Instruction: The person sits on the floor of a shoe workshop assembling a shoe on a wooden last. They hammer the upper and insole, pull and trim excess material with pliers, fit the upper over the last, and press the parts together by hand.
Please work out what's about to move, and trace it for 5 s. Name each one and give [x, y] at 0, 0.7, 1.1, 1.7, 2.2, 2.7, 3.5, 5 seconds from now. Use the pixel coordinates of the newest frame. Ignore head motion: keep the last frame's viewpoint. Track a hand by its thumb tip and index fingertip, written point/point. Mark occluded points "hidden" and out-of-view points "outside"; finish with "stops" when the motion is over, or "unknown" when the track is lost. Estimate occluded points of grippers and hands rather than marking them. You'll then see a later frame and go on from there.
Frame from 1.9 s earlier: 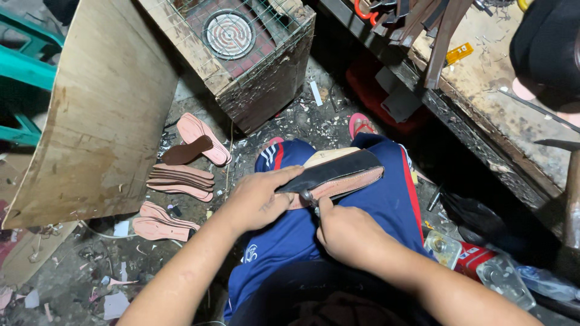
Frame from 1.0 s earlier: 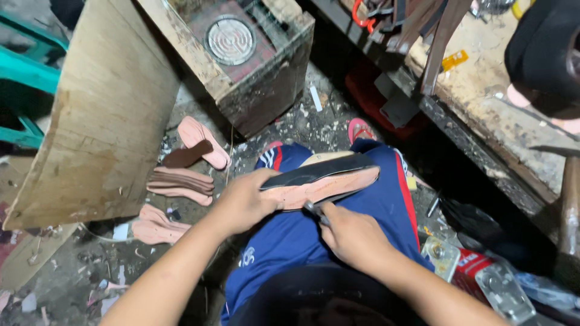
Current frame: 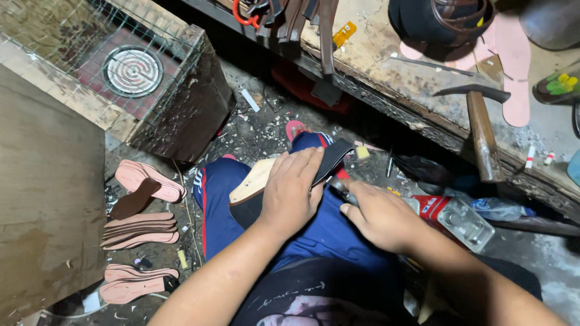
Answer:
black shoe on wooden last: [285, 183] [287, 172] [295, 166] [297, 164] [300, 166] [296, 157] [255, 235] [204, 206]
metal pincer pliers with grey handles: [345, 194] [333, 178] [335, 180] [332, 178] [368, 191] [348, 208] [342, 254] [270, 231]
left hand: [319, 187]/[319, 149] [314, 177]/[308, 141] [312, 173]/[314, 137] [308, 160]/[314, 138] [314, 177]/[316, 142] [293, 180]/[296, 139] [279, 262]/[287, 225] [199, 213]/[197, 183]
right hand: [345, 209]/[348, 183] [327, 186]/[337, 174] [333, 193]/[346, 186] [332, 192]/[343, 184] [357, 188]/[350, 181] [350, 207]/[328, 190] [344, 279]/[330, 268] [253, 237]/[247, 233]

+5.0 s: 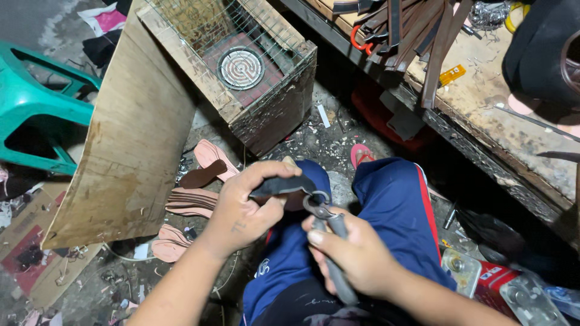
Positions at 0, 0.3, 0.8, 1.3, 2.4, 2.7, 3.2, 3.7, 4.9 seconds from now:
black shoe on wooden last: [285, 192] [286, 174] [300, 172] [325, 172] [276, 184] [285, 190] [304, 181] [290, 171] [291, 179]
metal pincer pliers with grey handles: [330, 235] [316, 191] [348, 191] [358, 186] [291, 194] [307, 203] [334, 197] [312, 183] [307, 196]
left hand: [278, 197]/[286, 171] [287, 170]/[281, 144] [305, 176]/[299, 143] [334, 185]/[332, 147] [267, 175]/[286, 156] [279, 180]/[294, 163] [305, 196]/[304, 159] [282, 171]/[288, 147] [281, 178]/[289, 158]
right hand: [314, 235]/[307, 230] [299, 193]/[301, 176] [345, 211]/[339, 184] [370, 213]/[370, 175] [306, 221]/[303, 174] [296, 230]/[308, 205] [331, 215]/[342, 193] [304, 191]/[313, 177] [304, 208]/[313, 194]

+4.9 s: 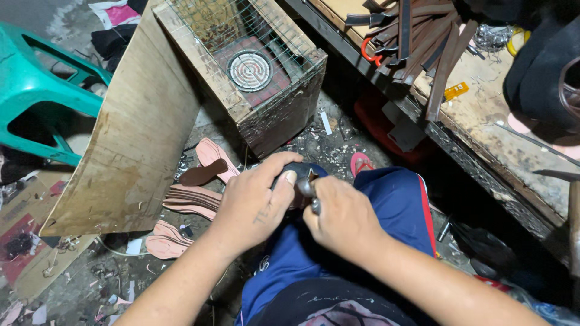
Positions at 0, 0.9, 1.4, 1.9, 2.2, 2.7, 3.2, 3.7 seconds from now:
black shoe on wooden last: [299, 179] [305, 193] [298, 192] [306, 200] [297, 186] [292, 196] [294, 193] [316, 187]
metal pincer pliers with grey handles: [312, 197] [326, 217] [309, 225] [329, 224] [304, 208] [301, 232] [310, 219] [327, 208]
left hand: [291, 177]/[298, 159] [298, 206]/[303, 182] [288, 193]/[297, 174] [297, 209]/[303, 188] [287, 188]/[292, 171] [274, 197]/[280, 180] [287, 201]/[288, 180] [306, 181]/[311, 168]
right hand: [308, 209]/[318, 196] [323, 234]/[332, 219] [307, 257]/[310, 231] [330, 252]/[325, 238] [297, 220]/[305, 204] [295, 257]/[291, 235] [299, 228]/[303, 217] [321, 224]/[327, 207]

